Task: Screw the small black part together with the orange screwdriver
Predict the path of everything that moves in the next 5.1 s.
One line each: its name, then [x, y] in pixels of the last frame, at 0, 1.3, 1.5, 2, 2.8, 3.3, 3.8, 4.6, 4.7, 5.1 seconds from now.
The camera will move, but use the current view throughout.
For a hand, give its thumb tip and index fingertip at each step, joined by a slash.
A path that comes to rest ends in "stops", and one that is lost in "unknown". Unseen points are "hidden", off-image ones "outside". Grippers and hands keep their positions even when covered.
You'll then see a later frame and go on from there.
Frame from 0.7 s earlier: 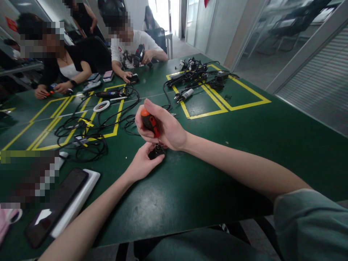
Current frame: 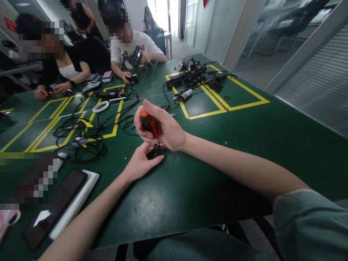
orange and black screwdriver: [150, 125] [150, 124] [151, 123] [152, 122] [155, 123] [159, 125] [160, 122] [159, 124] [159, 123] [155, 122]
right hand: [139, 93]/[140, 127] [139, 87]/[139, 120] [143, 85]/[140, 122] [138, 90]/[142, 123] [142, 102]/[150, 116] [142, 112]/[154, 121] [155, 121]/[150, 124] [160, 124]/[139, 122] [161, 123]/[142, 124] [154, 123]/[141, 122]

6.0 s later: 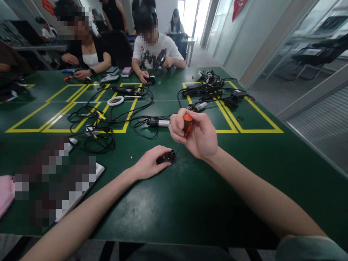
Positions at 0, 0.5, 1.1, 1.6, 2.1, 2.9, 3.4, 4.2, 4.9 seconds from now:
orange and black screwdriver: [186, 128] [185, 127] [181, 130] [182, 132] [182, 130] [178, 137] [183, 135] [181, 137] [181, 138]
right hand: [185, 109]/[183, 128] [184, 108]/[182, 123] [187, 103]/[176, 128] [187, 102]/[175, 136] [185, 100]/[177, 134] [179, 119]/[175, 133] [187, 106]/[176, 137] [182, 115]/[175, 136] [182, 118]/[177, 136]

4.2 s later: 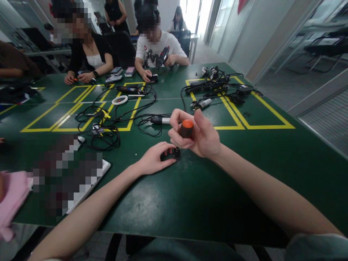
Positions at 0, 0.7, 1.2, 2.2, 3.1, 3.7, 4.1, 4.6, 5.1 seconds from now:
right hand: [185, 109]/[179, 131] [185, 112]/[181, 131] [190, 108]/[181, 133] [185, 111]/[179, 131] [188, 98]/[185, 137] [184, 106]/[180, 129] [186, 100]/[183, 139] [188, 99]/[180, 132] [188, 103]/[181, 130]

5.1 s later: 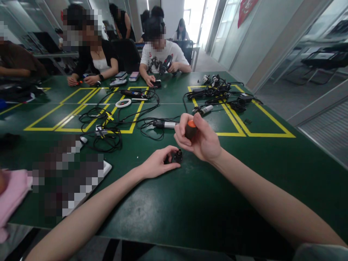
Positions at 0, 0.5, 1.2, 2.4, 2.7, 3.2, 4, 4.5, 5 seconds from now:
left hand: [180, 165]/[180, 154] [178, 161]/[180, 154] [178, 160]/[180, 151] [175, 156]/[180, 153] [174, 154]/[178, 153] [172, 153]/[177, 154] [174, 154]/[178, 155] [172, 152]/[177, 154] [176, 165]/[178, 152]
right hand: [194, 109]/[185, 134] [193, 112]/[184, 133] [194, 104]/[189, 135] [196, 104]/[189, 133] [198, 101]/[190, 136] [201, 106]/[188, 134] [200, 106]/[187, 136] [194, 103]/[186, 133] [196, 113]/[185, 129]

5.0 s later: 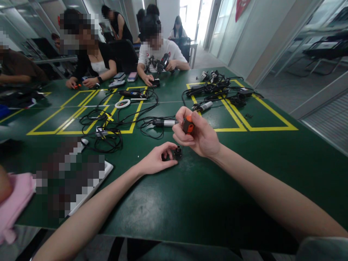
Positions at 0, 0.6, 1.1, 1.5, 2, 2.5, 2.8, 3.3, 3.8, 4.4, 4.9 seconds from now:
left hand: [177, 163]/[178, 150] [178, 161]/[179, 151] [177, 159]/[179, 151] [174, 157]/[177, 154] [178, 167]/[176, 153] [173, 155]/[175, 151] [175, 161]/[179, 150] [175, 160]/[180, 141] [175, 160]/[184, 144] stops
right hand: [192, 108]/[183, 125] [188, 106]/[182, 135] [190, 109]/[181, 129] [190, 102]/[181, 132] [191, 99]/[179, 125] [190, 102]/[183, 133] [198, 99]/[183, 129] [171, 132]/[179, 127] [179, 136]/[178, 121] [185, 131]/[180, 127] [183, 133]/[181, 130]

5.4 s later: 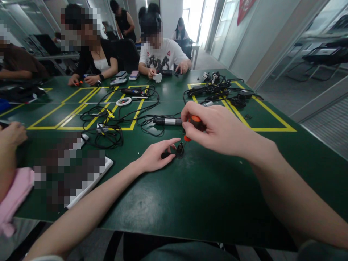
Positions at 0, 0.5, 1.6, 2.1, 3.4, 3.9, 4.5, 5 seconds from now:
left hand: [172, 156]/[179, 140] [173, 157]/[181, 142] [174, 155]/[183, 143] [175, 157]/[182, 147] [175, 156]/[179, 152] stops
right hand: [183, 126]/[184, 126] [187, 130]/[190, 130] [189, 128]/[186, 122] [186, 127]/[184, 123] [176, 121]/[184, 129] [182, 126]/[179, 128] [179, 119]/[185, 127] [188, 101]/[190, 120]

